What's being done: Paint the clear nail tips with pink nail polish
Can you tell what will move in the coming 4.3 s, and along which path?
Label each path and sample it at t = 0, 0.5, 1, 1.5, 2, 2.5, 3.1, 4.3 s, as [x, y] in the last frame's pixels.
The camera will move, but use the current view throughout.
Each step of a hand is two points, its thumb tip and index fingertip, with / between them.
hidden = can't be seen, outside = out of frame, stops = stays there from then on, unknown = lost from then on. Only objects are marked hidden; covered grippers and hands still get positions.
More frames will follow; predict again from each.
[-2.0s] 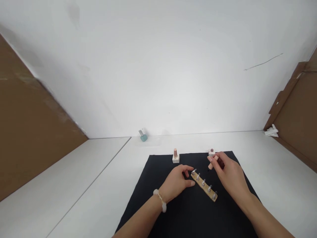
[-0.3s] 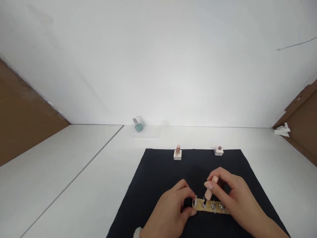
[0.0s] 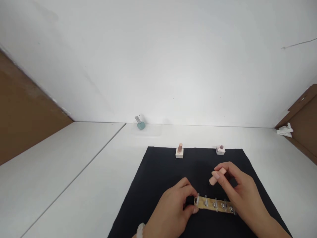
pink nail polish brush cap: [217, 177] [212, 182] [209, 188] [226, 172] [221, 175] [228, 170] [223, 171] [235, 168]
wooden nail tip display stand: [215, 206] [215, 202] [214, 203] [213, 203] [212, 200] [205, 195] stops
clear nail tip on a metal holder: [224, 205] [223, 201] [223, 202] [222, 202] [221, 199] [214, 194] [214, 193] [211, 185]
left hand: [191, 210]/[198, 204] [193, 209]/[198, 204] [193, 209]/[198, 204] [190, 207]/[198, 198] [192, 203]/[197, 202] [187, 197]/[192, 200] [186, 198]/[190, 198] [190, 199]/[191, 185]
right hand: [212, 172]/[213, 177] [208, 178]/[208, 182] [206, 181]/[207, 184] [224, 162]/[224, 173] [216, 168]/[220, 180] [223, 161]/[227, 173] [218, 164]/[222, 175] [232, 153]/[235, 169]

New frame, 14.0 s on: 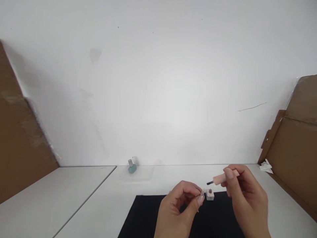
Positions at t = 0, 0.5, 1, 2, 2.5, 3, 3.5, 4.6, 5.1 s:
pink nail polish brush cap: [223, 177] [224, 179] [220, 186] [256, 177] [259, 175] [258, 176] [253, 176] hidden [248, 177]
clear nail tip on a metal holder: [202, 194] [206, 199] [207, 201] outside outside outside stops
left hand: [205, 196]/[199, 200] [202, 195]/[201, 205] [201, 200]/[203, 210] unknown
right hand: [226, 169]/[223, 179] [223, 167]/[223, 181] [219, 168]/[221, 184] [258, 163]/[258, 175] [261, 163]/[261, 173] [258, 163]/[259, 173] [255, 163]/[254, 172] unknown

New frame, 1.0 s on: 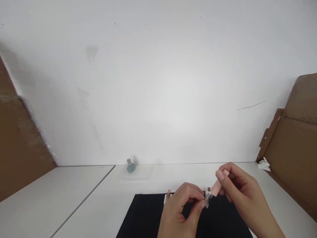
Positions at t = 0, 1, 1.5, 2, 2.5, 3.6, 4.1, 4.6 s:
pink nail polish brush cap: [219, 184] [255, 174] [257, 173] [256, 173] [252, 174] hidden [247, 175] [247, 174]
clear nail tip on a metal holder: [207, 199] outside outside outside stops
right hand: [218, 166]/[220, 182] [256, 161]/[257, 172] [260, 161]/[259, 171] [257, 160]/[257, 171] [253, 161]/[252, 170] unknown

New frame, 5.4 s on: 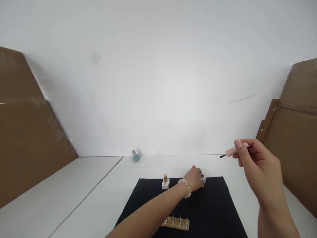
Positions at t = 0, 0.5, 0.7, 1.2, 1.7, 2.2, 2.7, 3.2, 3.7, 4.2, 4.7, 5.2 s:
pink nail polish brush cap: [235, 150] [212, 153] [197, 163] [188, 164] [184, 165] [185, 165] [185, 165] [181, 165] stops
square white nail polish bottle: [203, 179] [183, 164] [176, 170] [174, 170] [173, 172] [168, 176] [172, 176] [164, 167] [166, 171] stops
left hand: [207, 176]/[204, 170] [186, 169]/[184, 166] [180, 175]/[179, 168] [177, 178]/[180, 170] [177, 178]/[177, 161] [172, 161]/[177, 167] [177, 176]/[176, 162] [164, 170]/[172, 163] [170, 177]/[173, 170] stops
right hand: [236, 140]/[235, 150] [214, 144]/[213, 152] [199, 156]/[200, 159] [187, 161]/[189, 164] [183, 160]/[184, 164] [185, 157]/[184, 165] [184, 156]/[185, 165] [181, 162]/[183, 166] [182, 162]/[188, 170] [181, 163]/[184, 167] [180, 163]/[186, 172] [182, 162]/[185, 170]

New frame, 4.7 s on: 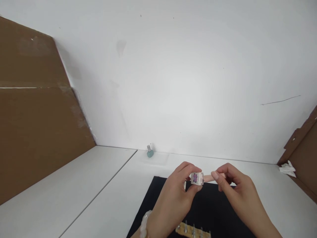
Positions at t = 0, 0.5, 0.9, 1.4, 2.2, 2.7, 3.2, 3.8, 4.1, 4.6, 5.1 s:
pink nail polish brush cap: [212, 178] [212, 176] [222, 167] [225, 161] [214, 170] [212, 171] [213, 172] [210, 172] [211, 173] [228, 163] [247, 159]
square white nail polish bottle: [197, 178] [196, 177] [195, 172] [195, 170] [191, 166] [190, 168] [190, 167] [195, 173] [196, 174] [200, 178] [206, 196]
left hand: [198, 184]/[204, 177] [198, 182]/[201, 176] [196, 175]/[196, 171] [194, 172]/[193, 168] [190, 169]/[191, 164] [186, 170]/[193, 165] [186, 171]/[193, 165] [192, 177]/[200, 170] [194, 179]/[201, 169] [202, 182]/[204, 170] [206, 202]/[207, 196]
right hand: [213, 171]/[216, 181] [214, 171]/[215, 179] [226, 159]/[224, 169] [230, 161]/[227, 162] [219, 171]/[219, 173] [217, 174]/[214, 173] [217, 172]/[216, 175] [214, 174]/[213, 175] [215, 172]/[215, 175] [233, 161]/[233, 167] [256, 157]/[254, 161]

